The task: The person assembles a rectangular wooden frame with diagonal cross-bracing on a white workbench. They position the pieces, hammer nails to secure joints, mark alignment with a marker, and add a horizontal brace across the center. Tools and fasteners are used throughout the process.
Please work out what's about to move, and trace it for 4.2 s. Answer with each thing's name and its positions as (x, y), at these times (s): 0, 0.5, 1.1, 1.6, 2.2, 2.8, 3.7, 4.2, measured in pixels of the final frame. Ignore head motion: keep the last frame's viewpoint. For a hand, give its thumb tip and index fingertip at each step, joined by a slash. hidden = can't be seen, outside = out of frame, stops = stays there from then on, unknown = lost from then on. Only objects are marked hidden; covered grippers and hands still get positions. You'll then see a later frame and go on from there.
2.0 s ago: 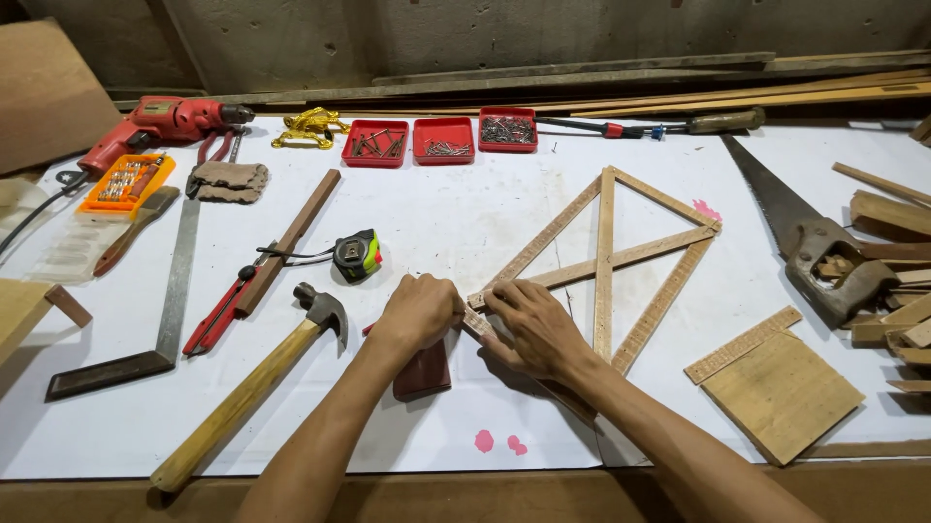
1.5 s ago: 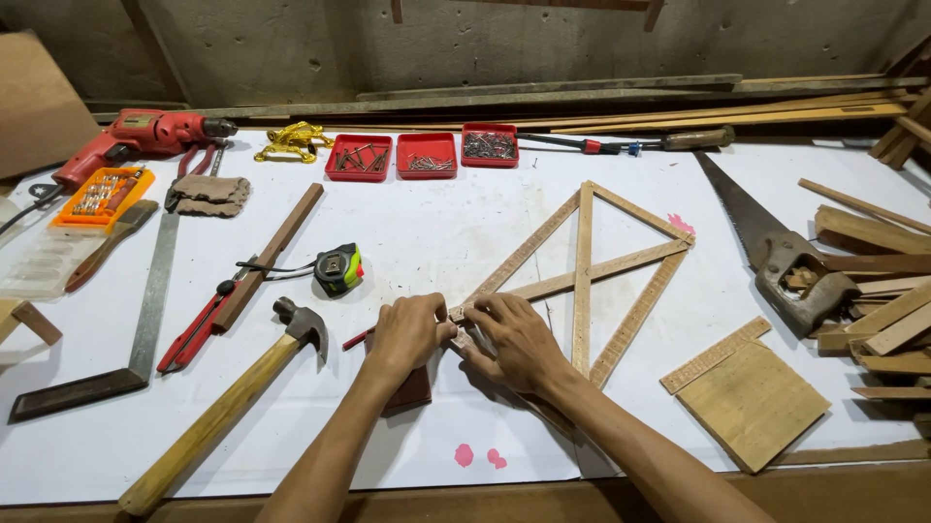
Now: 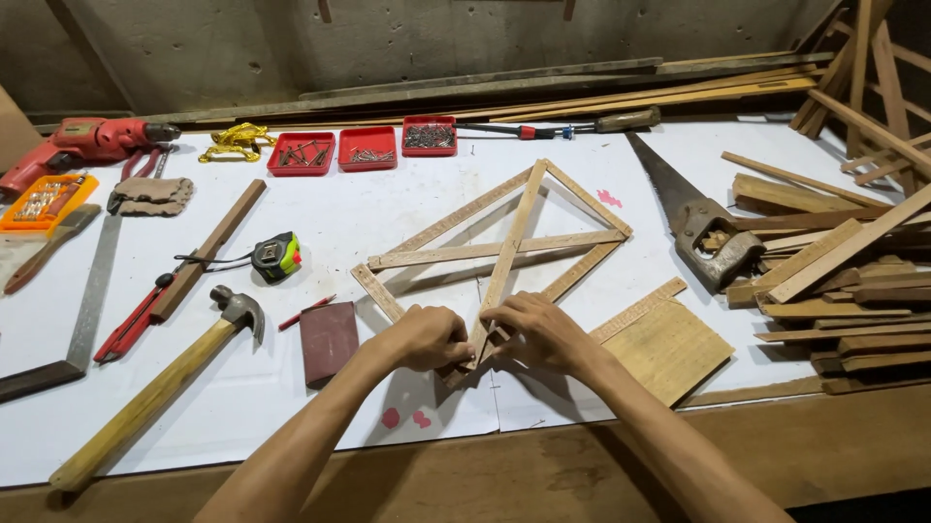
cross-braced wooden frame: (511, 247) (512, 225) (518, 229) (501, 238) (497, 243) (501, 238) (509, 227) (499, 223)
left hand: (473, 352)/(457, 353) (423, 337)/(422, 341) (413, 310)/(411, 326) (414, 299)/(412, 312) (389, 336)/(392, 332) (396, 341)/(391, 326) (383, 289)/(378, 284) (368, 288)/(368, 277)
right hand: (495, 355)/(481, 317) (475, 331)/(454, 287) (468, 326)/(450, 284) (465, 320)/(467, 289) (423, 334)/(422, 319) (420, 334)/(414, 319) (391, 289)/(388, 276) (385, 290)/(381, 269)

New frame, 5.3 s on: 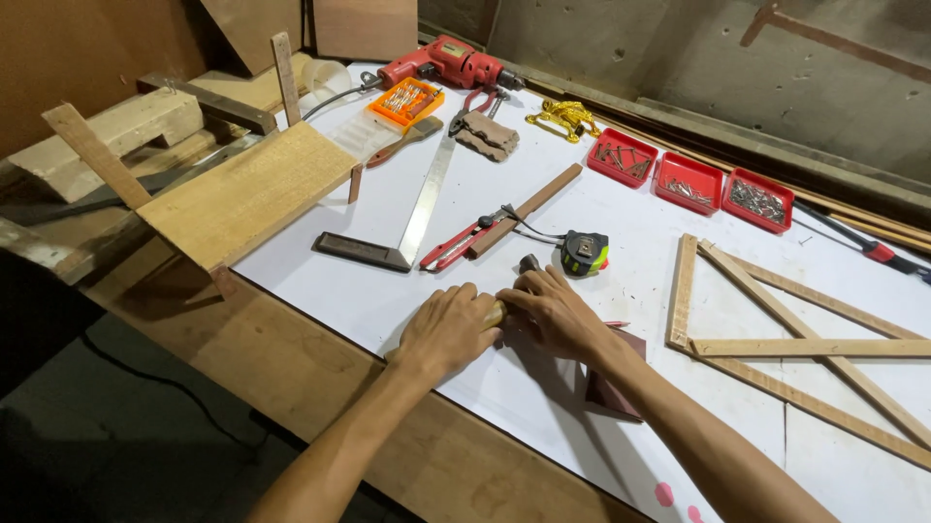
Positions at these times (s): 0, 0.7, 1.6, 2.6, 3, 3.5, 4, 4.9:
cross-braced wooden frame: (815, 346) (815, 346) (823, 359) (828, 364) (835, 367) (837, 365) (838, 362) (829, 350)
claw hammer with wooden handle: (487, 315) (556, 338) (621, 350) (649, 363) (645, 360) (636, 358) (633, 354) (559, 312)
left hand: (493, 337)/(478, 316) (590, 347)/(581, 327) (624, 374)/(670, 329) (672, 376)/(726, 348) (675, 372)/(723, 344) (667, 373)/(716, 344) (664, 371)/(714, 340) (577, 328)/(590, 287)
right hand: (516, 321)/(498, 294) (615, 342)/(610, 321) (687, 364)/(685, 346) (711, 375)/(716, 359) (710, 376)/(714, 362) (710, 374)/(714, 354) (706, 373)/(712, 360) (615, 324)/(626, 260)

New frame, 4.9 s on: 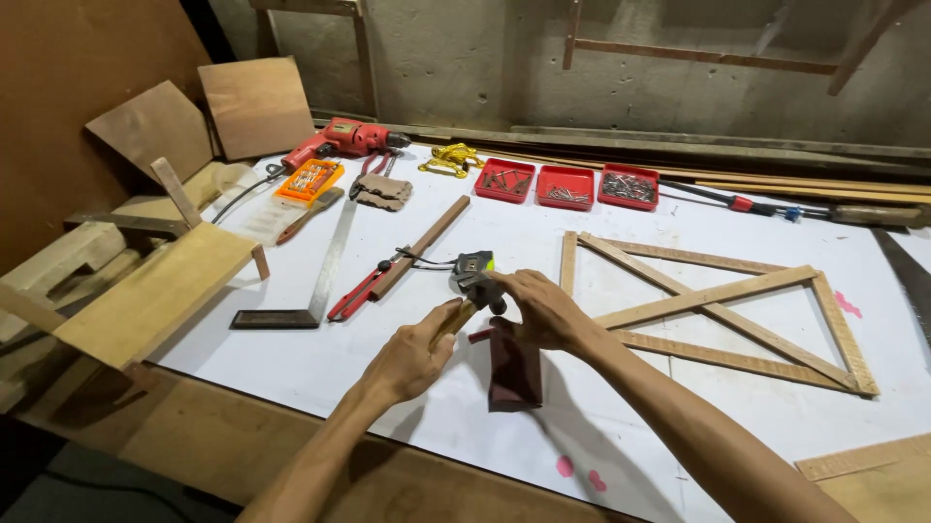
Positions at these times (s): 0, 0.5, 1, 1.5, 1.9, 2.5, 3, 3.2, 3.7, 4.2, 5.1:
cross-braced wooden frame: (703, 298) (703, 298) (703, 298) (703, 298) (703, 298) (706, 306) (699, 311) (699, 307) (707, 306) (724, 314) (714, 295)
claw hammer with wooden handle: (448, 328) (401, 323) (400, 331) (390, 346) stops
left hand: (451, 337)/(456, 299) (408, 332)/(401, 314) (408, 335)/(399, 334) (486, 333)/(483, 278) (643, 334)/(665, 293) (695, 334)/(697, 303) (693, 319)/(685, 308) (704, 320)/(691, 301) (696, 324)/(675, 305) (712, 340)/(703, 319) (661, 339)/(688, 305)
right hand: (495, 326)/(485, 268) (460, 305)/(460, 295) (461, 312)/(460, 288) (556, 328)/(537, 288) (729, 339)/(715, 301) (725, 329)/(728, 313) (721, 330)/(724, 315) (726, 328)/(733, 315) (733, 329)/(748, 327) (762, 340)/(782, 337) (742, 354)/(748, 333)

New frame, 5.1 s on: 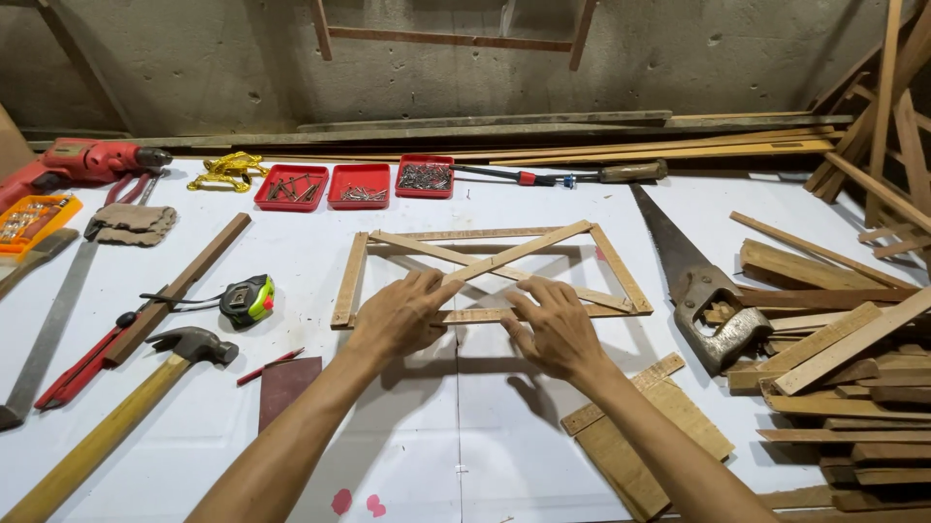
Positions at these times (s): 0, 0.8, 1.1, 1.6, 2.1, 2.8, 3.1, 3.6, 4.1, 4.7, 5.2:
cross-braced wooden frame: (492, 264) (485, 286) (474, 281) (479, 279) (475, 272) (457, 293) (465, 272) stops
left hand: (439, 322)/(457, 282) (485, 342)/(482, 304) (565, 354)/(548, 320) (568, 359)/(557, 322) (558, 355)/(554, 318) (548, 357)/(535, 326) (526, 338)/(526, 307) (522, 271)/(538, 210) (680, 319)/(719, 260) (823, 363)/(872, 315) (899, 325)/(889, 308)
right hand: (503, 320)/(512, 297) (551, 330)/(556, 304) (601, 317)/(617, 302) (600, 333)/(621, 317) (593, 330)/(615, 311) (578, 324)/(599, 300) (542, 303)/(546, 274) (598, 253)/(603, 223) (769, 357)/(793, 312) outside outside

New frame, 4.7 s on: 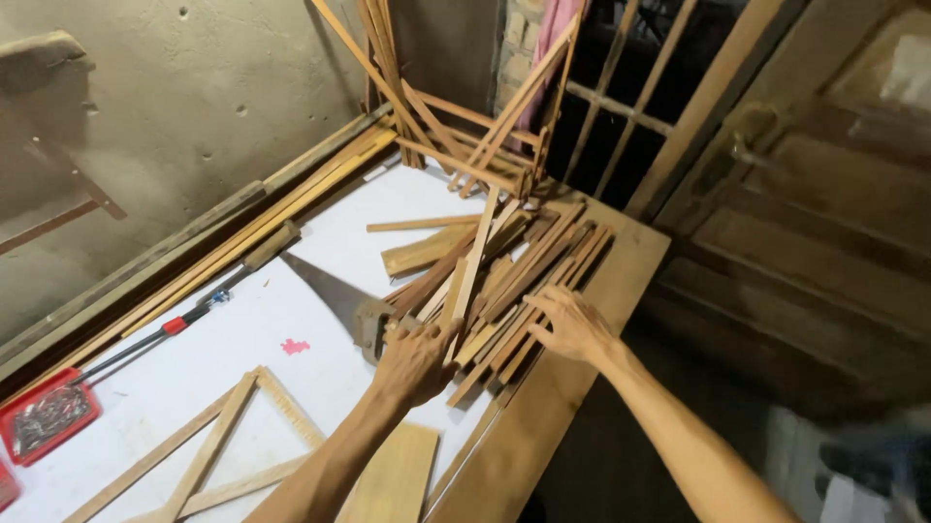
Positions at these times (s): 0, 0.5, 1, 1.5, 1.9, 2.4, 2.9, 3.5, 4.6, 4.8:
long yellowish wooden strip: hidden (495, 330) (495, 330) (493, 321) (493, 318) (503, 276) (471, 271) (367, 336) (150, 466) (164, 457)
left hand: (458, 367)/(459, 319) (486, 292)/(479, 278) (476, 306)/(479, 308) (480, 305)/(483, 312) (484, 309)/(484, 316) (509, 266)/(505, 278) (491, 258)/(483, 267) (375, 333)/(370, 348) (108, 485)/(110, 469) (128, 471)/(119, 455)
right hand: (533, 328)/(531, 299) (539, 280)/(526, 263) (528, 281)/(519, 279) (518, 287)/(518, 285) (521, 288)/(519, 284) (530, 234)/(527, 227) (495, 223)/(486, 207) (394, 295)/(379, 283) (204, 469)/(170, 434) (196, 462)/(182, 421)

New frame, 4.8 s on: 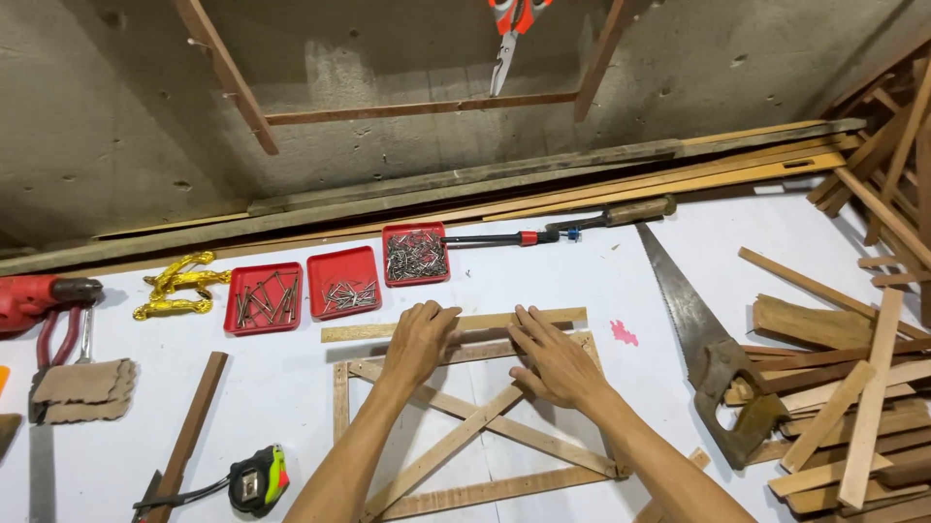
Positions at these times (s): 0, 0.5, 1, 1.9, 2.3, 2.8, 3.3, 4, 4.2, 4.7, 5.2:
short wooden strip: (829, 415) (829, 415) (829, 415) (829, 415) (813, 412) (804, 404) (826, 376) (782, 383) (708, 375) (561, 385) (548, 395)
left hand: (457, 333)/(458, 314) (453, 325)/(453, 316) (494, 343)/(497, 307) (853, 472)/(842, 433) (859, 441)/(851, 421) (846, 455)/(814, 414) (857, 404)/(840, 403) (838, 421)/(824, 416) (752, 424)/(733, 409) (549, 421)/(553, 405) (527, 406)/(527, 405)
right hand: (512, 372)/(513, 324) (508, 361)/(507, 319) (564, 369)/(567, 320) outside (922, 432)/(900, 407) (873, 432)/(855, 407) (915, 425)/(905, 385) (874, 404)/(873, 377) (790, 394)/(785, 368) (610, 405)/(612, 380) (582, 407)/(589, 401)

